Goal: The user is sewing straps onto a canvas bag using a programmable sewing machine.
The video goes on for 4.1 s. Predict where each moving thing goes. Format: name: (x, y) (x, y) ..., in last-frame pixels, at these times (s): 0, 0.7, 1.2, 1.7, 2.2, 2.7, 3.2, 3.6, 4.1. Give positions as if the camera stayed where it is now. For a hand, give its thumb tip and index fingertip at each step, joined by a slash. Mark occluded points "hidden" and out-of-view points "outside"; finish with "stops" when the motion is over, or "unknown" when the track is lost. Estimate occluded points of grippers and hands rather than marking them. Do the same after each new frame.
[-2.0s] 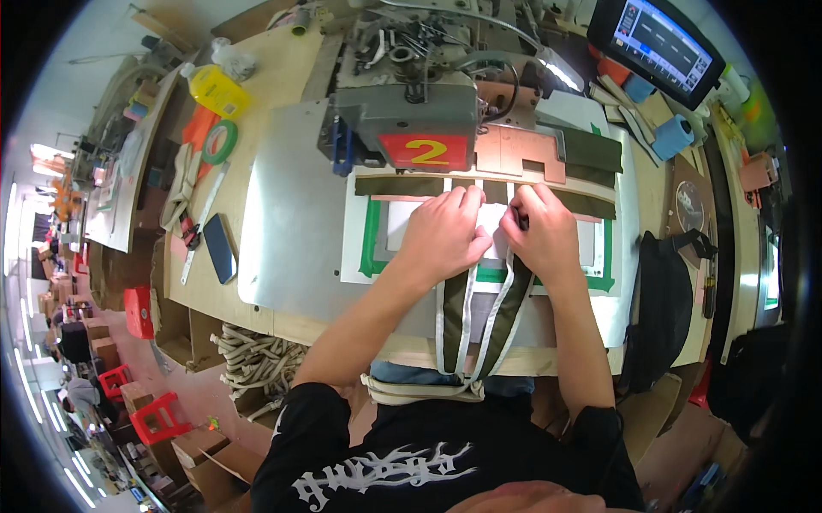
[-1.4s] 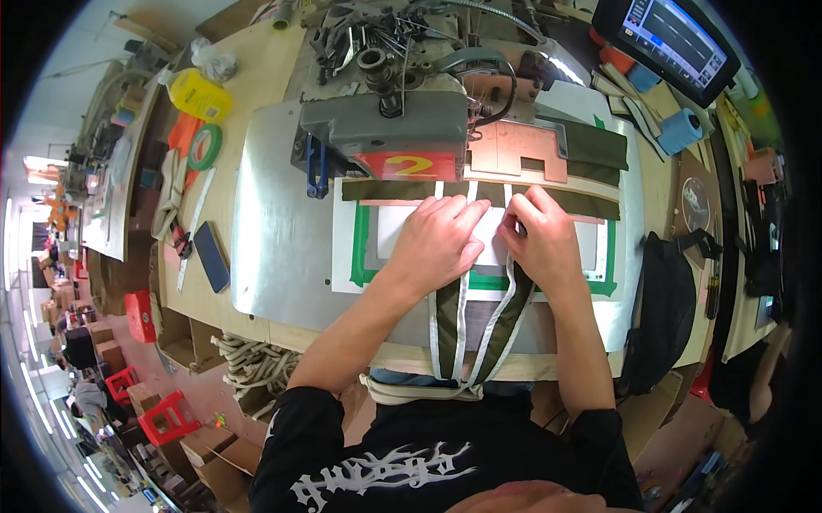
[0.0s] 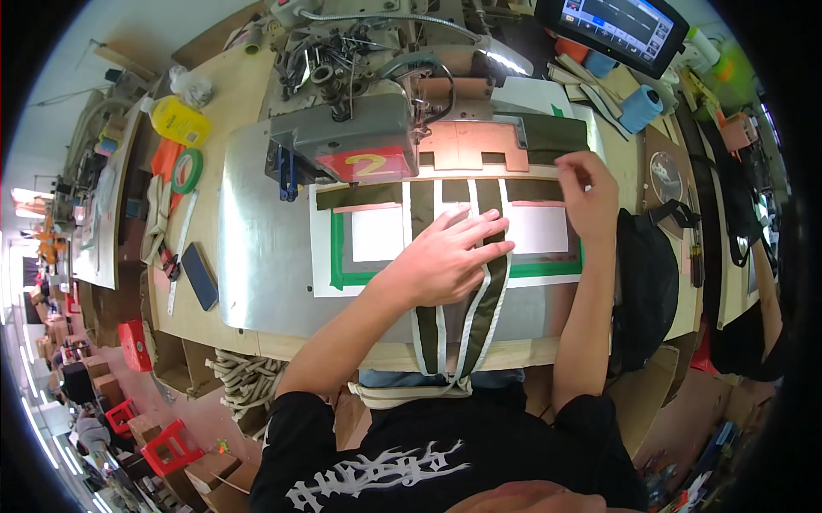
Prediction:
left hand: (475, 269)/(512, 245) (479, 272)/(506, 259) (472, 272)/(505, 252) (468, 273)/(505, 255) (475, 267)/(509, 251) (477, 270)/(508, 255) (476, 269)/(508, 255) (471, 258)/(494, 226) (470, 261)/(470, 244)
right hand: (563, 168)/(562, 164) (534, 187)/(529, 179) (574, 116)/(569, 93) (617, 74)/(622, 53) (615, 60)/(618, 39) (617, 63)/(618, 42) (619, 64)/(619, 45) (540, 141)/(525, 134) (468, 203)/(445, 185)

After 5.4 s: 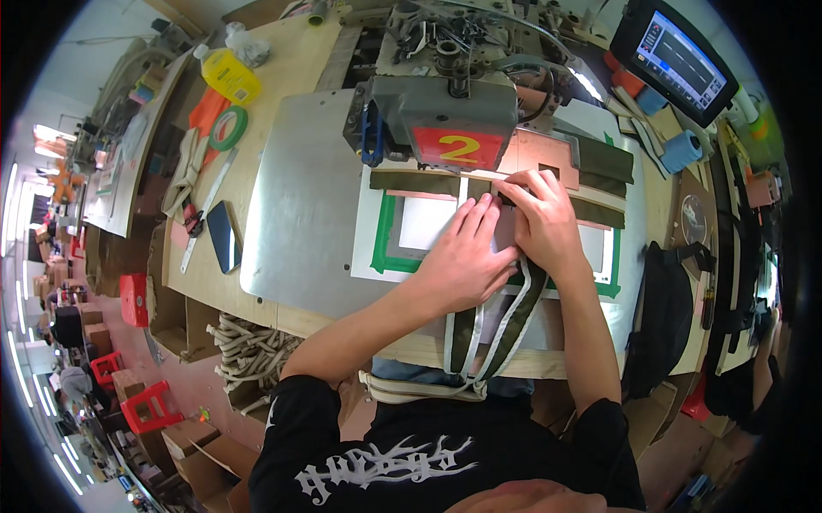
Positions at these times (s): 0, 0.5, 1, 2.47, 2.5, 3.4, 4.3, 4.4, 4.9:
olive canvas bag with white-edged straps: (505, 195) (504, 194) (504, 193) (498, 195) (499, 195) (493, 193) (489, 190) (482, 189) (481, 189)
left hand: (512, 269)/(509, 250) (513, 270)/(510, 251) (513, 269)/(511, 251) (506, 265)/(508, 248) (506, 265)/(508, 248) (497, 262)/(504, 246) (490, 258)/(496, 242) (482, 255)/(485, 241) (483, 255)/(486, 239)

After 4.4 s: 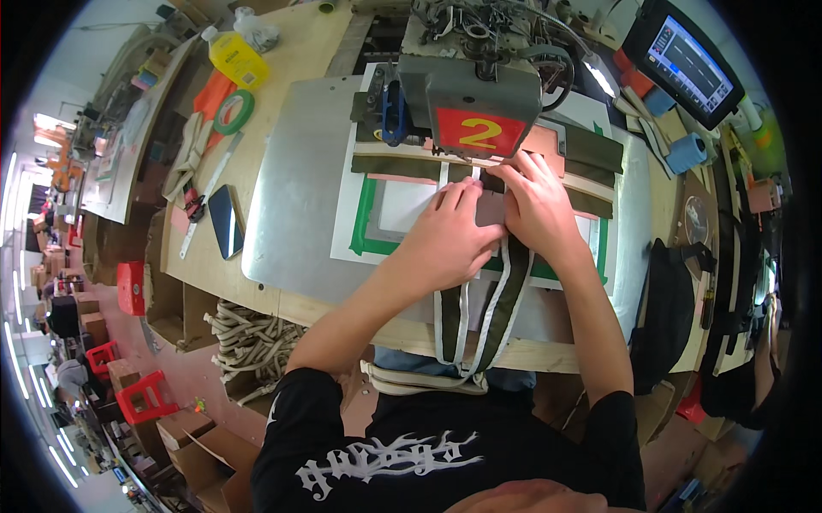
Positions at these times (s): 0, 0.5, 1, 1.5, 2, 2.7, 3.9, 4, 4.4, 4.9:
olive canvas bag with white-edged straps: (491, 180) (490, 180) (490, 180) (488, 179) (484, 179) (479, 177) (457, 173) stops
left hand: (489, 246)/(493, 232) (490, 246)/(494, 230) (491, 245)/(494, 231) (489, 244)/(491, 231) (484, 243)/(491, 229) (476, 239)/(484, 226) (481, 234)/(491, 214) stops

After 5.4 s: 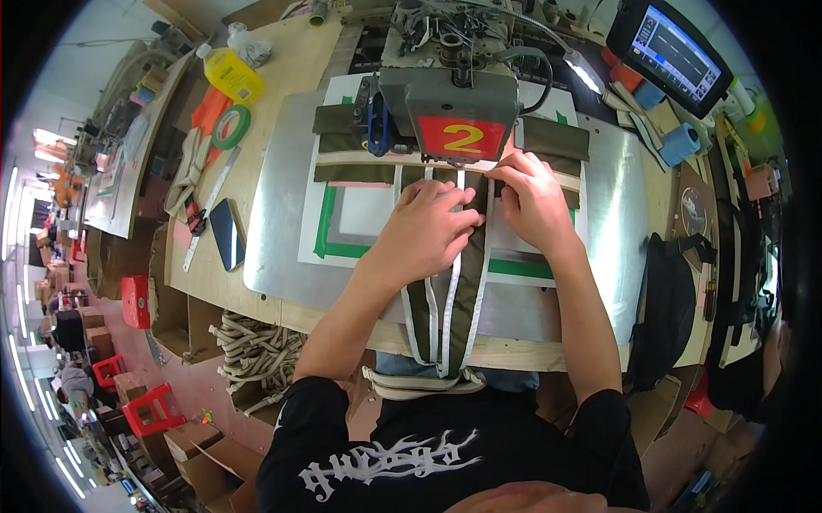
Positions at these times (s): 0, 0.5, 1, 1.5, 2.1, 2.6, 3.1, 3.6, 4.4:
olive canvas bag with white-edged straps: (444, 174) (440, 174) (436, 173) (435, 172) (421, 173) (420, 172) (417, 173) (413, 172) (406, 171)
left hand: (466, 234)/(477, 220) (462, 232)/(472, 219) (457, 231)/(467, 218) (454, 226)/(466, 215) (460, 224)/(470, 211) (460, 223)/(466, 214) (457, 222)/(461, 214) (455, 220)/(458, 213) (448, 220)/(452, 213)
right hand: (510, 189)/(494, 176) (511, 192)/(490, 175) (506, 195)/(486, 176) (518, 183)/(502, 172) (502, 191)/(485, 174) (504, 192)/(485, 173) (503, 194)/(481, 174) (497, 196)/(476, 172) (496, 199)/(477, 179)

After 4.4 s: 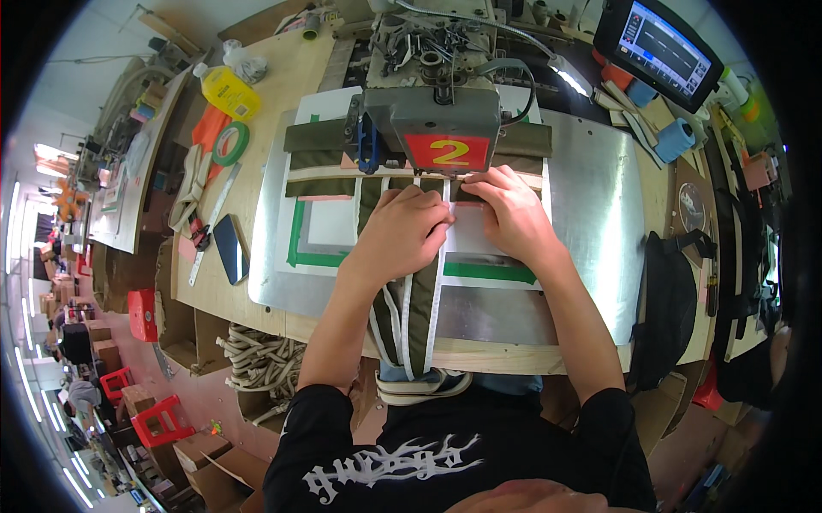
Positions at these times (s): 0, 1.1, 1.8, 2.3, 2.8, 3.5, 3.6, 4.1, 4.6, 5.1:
olive canvas bag with white-edged straps: (401, 183) (429, 186) (503, 195) (498, 206) (477, 230) stops
left hand: (444, 230)/(447, 223) (451, 239)/(459, 230) (460, 275)/(499, 274) (485, 293)/(501, 291) (481, 303)/(501, 299) (475, 269)/(500, 264) (469, 269)/(491, 266) (438, 244)/(454, 220) (411, 234)/(420, 214) (415, 241)/(413, 225)
right hand: (490, 207)/(471, 188) (565, 169)/(551, 162) (596, 187)/(591, 175) (572, 200)/(576, 197) (525, 248)/(538, 223) (541, 230)/(541, 223) (545, 227)/(541, 220) stops

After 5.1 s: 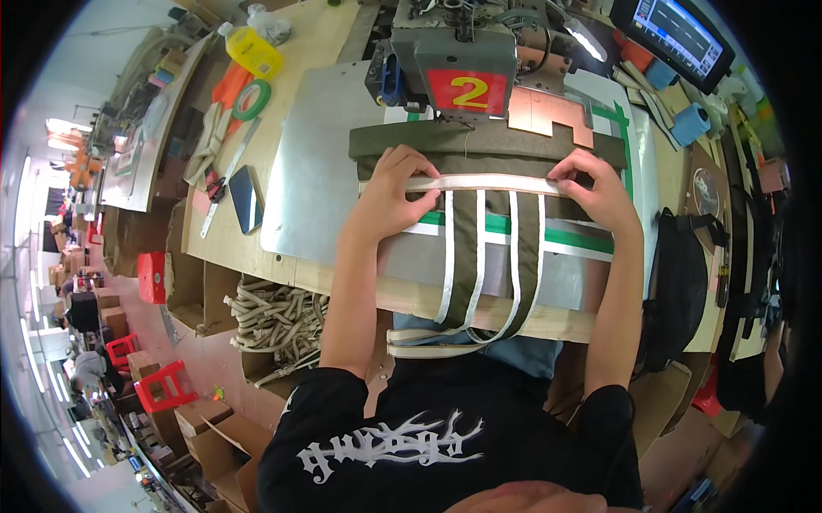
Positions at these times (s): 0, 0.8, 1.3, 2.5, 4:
olive canvas bag with white-edged straps: (496, 190) (493, 192) (520, 281) (523, 360) hidden
left hand: (432, 193)/(431, 177) (431, 195)/(432, 177) (465, 297)/(490, 270) (573, 407)/(599, 416) (545, 376)/(554, 379)
right hand: (562, 186)/(557, 180) (534, 209)/(540, 189) (487, 311)/(504, 266) (523, 376)/(535, 362) unknown

